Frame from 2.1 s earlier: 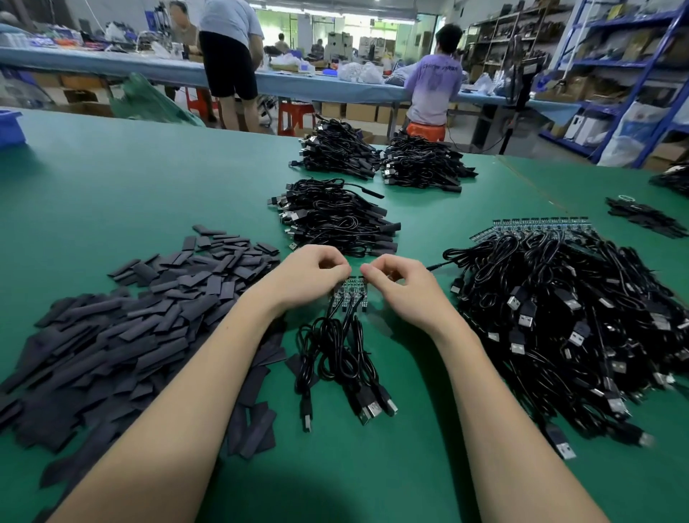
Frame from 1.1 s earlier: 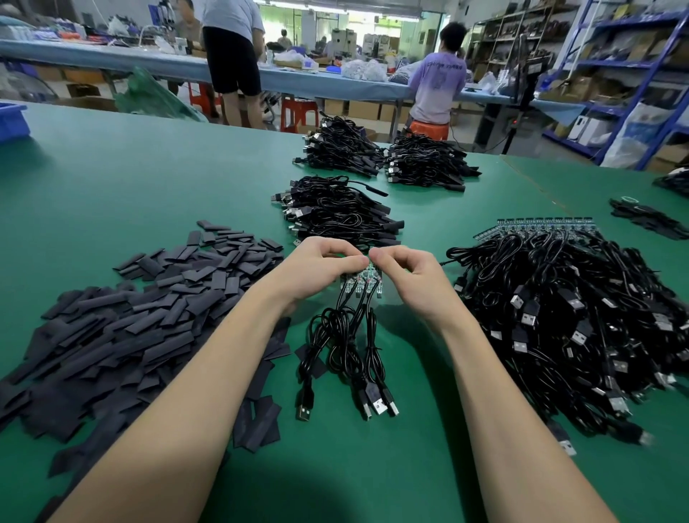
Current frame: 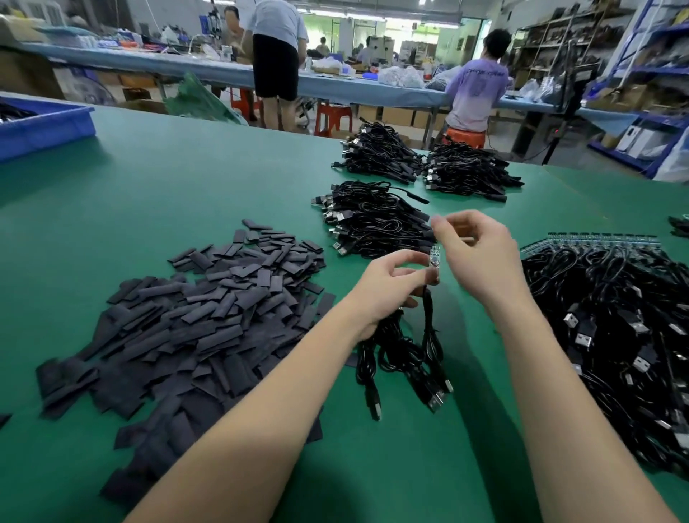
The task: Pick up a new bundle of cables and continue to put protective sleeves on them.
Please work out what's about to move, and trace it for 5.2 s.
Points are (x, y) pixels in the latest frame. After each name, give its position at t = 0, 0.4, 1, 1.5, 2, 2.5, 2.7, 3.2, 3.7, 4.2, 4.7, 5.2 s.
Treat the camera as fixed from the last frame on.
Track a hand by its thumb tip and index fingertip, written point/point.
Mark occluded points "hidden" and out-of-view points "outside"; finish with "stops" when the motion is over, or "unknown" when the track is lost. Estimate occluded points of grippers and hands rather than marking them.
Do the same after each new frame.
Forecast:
black USB cable with small circuit board: (431, 332) (428, 332) (424, 331) (422, 330) (423, 332) (419, 329) (408, 324) stops
flat black protective sleeve: hidden hidden (376, 225) (452, 250) (463, 246) (453, 255) (455, 256) (454, 255) (452, 255) (456, 257) (455, 258) (452, 264)
right hand: (432, 216)/(433, 231) (320, 302)/(336, 288) (382, 216)/(389, 220) (462, 237)/(464, 247) (462, 239)/(462, 241) (448, 249)/(453, 250) (451, 248)/(455, 253) (453, 246)/(451, 250) (450, 249)/(449, 252) (456, 248)/(452, 252) (452, 250)/(450, 255) (445, 259)/(447, 263)

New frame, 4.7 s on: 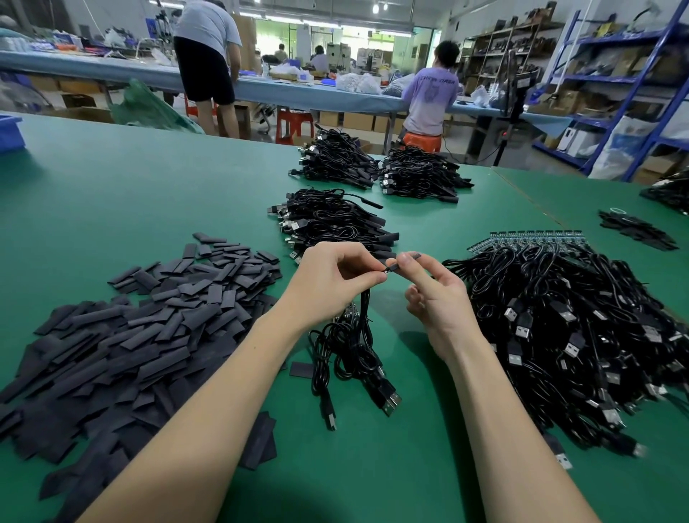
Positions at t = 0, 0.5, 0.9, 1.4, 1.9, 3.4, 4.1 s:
black USB cable with small circuit board: (365, 329) (364, 330) (370, 326) (374, 321) (380, 310) hidden hidden
black USB cable with small circuit board: hidden hidden hidden hidden hidden (359, 351) (385, 324)
black USB cable with small circuit board: hidden hidden hidden hidden hidden (346, 351) (361, 342)
flat black protective sleeve: (403, 262) (401, 268) (398, 257) (398, 254) (422, 248) hidden hidden
left hand: (383, 276)/(382, 275) (382, 283)/(382, 280) (390, 277)/(380, 271) (390, 272)/(384, 267) (402, 302)/(395, 287) (359, 272)/(358, 280) (359, 274)/(359, 283)
right hand: (399, 255)/(398, 259) (394, 263)/(397, 267) (396, 254)/(406, 244) (396, 251)/(406, 238) (421, 241)/(434, 233) (360, 272)/(362, 280) (400, 254)/(400, 263)

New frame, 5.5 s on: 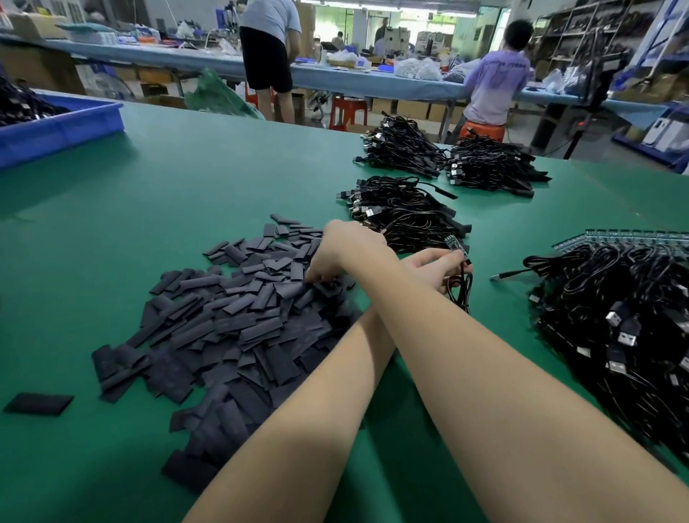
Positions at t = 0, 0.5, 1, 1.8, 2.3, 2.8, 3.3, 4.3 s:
flat black protective sleeve: hidden (315, 278) (463, 218) (503, 235) (507, 248) (504, 250) (498, 248) (495, 248)
right hand: (307, 274)/(327, 257) (311, 275)/(327, 266) (452, 223)/(458, 224) (495, 235)/(486, 233) (514, 254)/(493, 241) (506, 257)/(496, 243) (485, 247)/(486, 244) (491, 246)/(486, 242)

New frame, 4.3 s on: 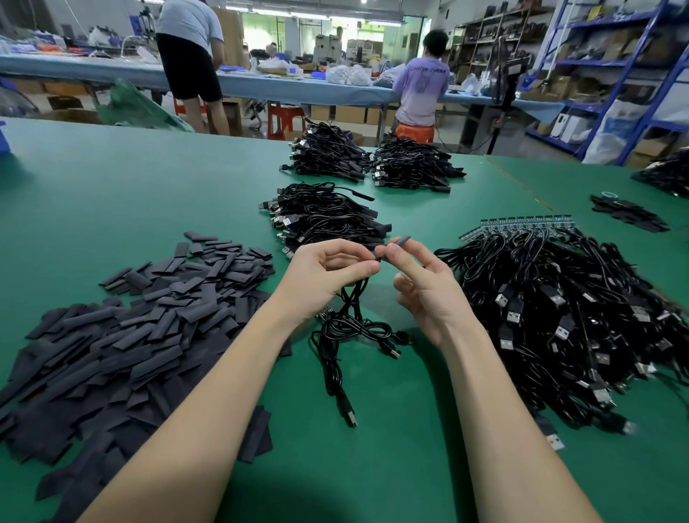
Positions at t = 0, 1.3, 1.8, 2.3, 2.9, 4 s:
black USB cable with small circuit board: (352, 298) (352, 296) (349, 296) (359, 274) (347, 182) hidden
flat black protective sleeve: (392, 247) (379, 245) (377, 248) (401, 214) (387, 160) hidden
left hand: (376, 270)/(372, 262) (372, 270)/(367, 262) (372, 267)/(364, 261) (367, 255)/(354, 239) (348, 184)/(350, 171) (330, 235)/(324, 262)
right hand: (385, 246)/(385, 242) (379, 242)/(386, 230) (374, 248)/(383, 233) (406, 225)/(412, 224) (365, 275)/(370, 300) (334, 300)/(354, 310)

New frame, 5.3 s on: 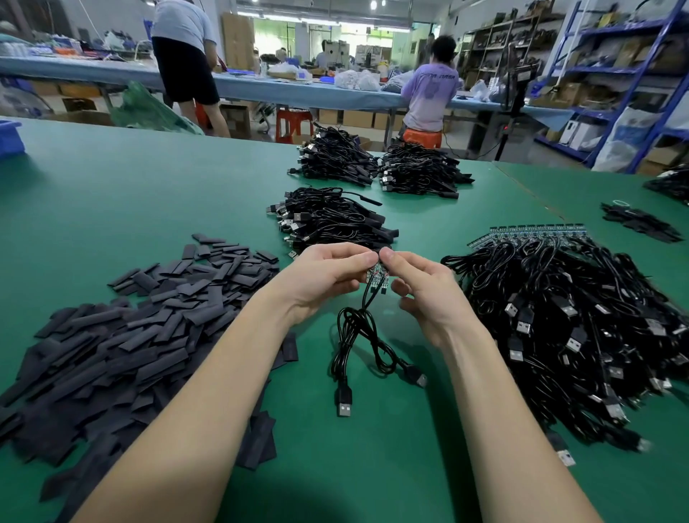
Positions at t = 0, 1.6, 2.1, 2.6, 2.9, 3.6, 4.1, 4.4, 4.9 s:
black USB cable with small circuit board: (377, 340) hidden hidden (343, 311) (353, 311) (359, 311) (361, 310) (362, 309) (362, 303)
black USB cable with small circuit board: (347, 336) (360, 344) stops
flat black protective sleeve: hidden hidden hidden (379, 235) (418, 232) (408, 240) (403, 251) (411, 254) (399, 254)
right hand: (379, 249)/(376, 257) (241, 298)/(266, 299) (261, 296)/(265, 286) (371, 233)/(381, 235) (411, 231)/(412, 231) (407, 241)/(398, 235) (398, 253)/(390, 248) (409, 249)/(402, 251) (394, 252)/(395, 251)

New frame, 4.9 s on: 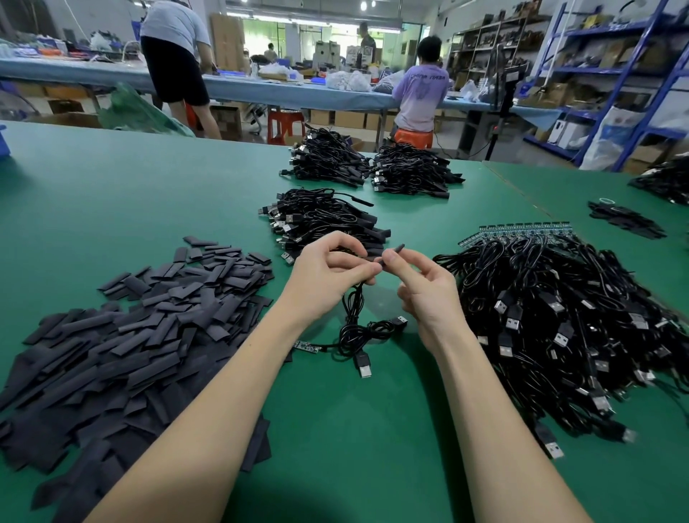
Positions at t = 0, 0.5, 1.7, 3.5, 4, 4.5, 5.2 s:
black USB cable with small circuit board: (354, 303) (361, 305) (339, 208) hidden hidden hidden hidden
black USB cable with small circuit board: (353, 341) (353, 341) (346, 333) hidden hidden (343, 315) (329, 324)
flat black protective sleeve: (391, 253) (379, 249) (362, 202) hidden hidden hidden hidden
flat black protective sleeve: hidden hidden hidden hidden hidden (323, 236) (383, 251)
left hand: (378, 270)/(366, 261) (382, 271)/(368, 251) (340, 206)/(347, 195) unknown
right hand: (386, 252)/(387, 251) (386, 248)/(394, 240) (360, 333)/(363, 327) (278, 268)/(276, 272) (239, 281)/(240, 266) (320, 245)/(315, 228) (374, 258)/(376, 248)

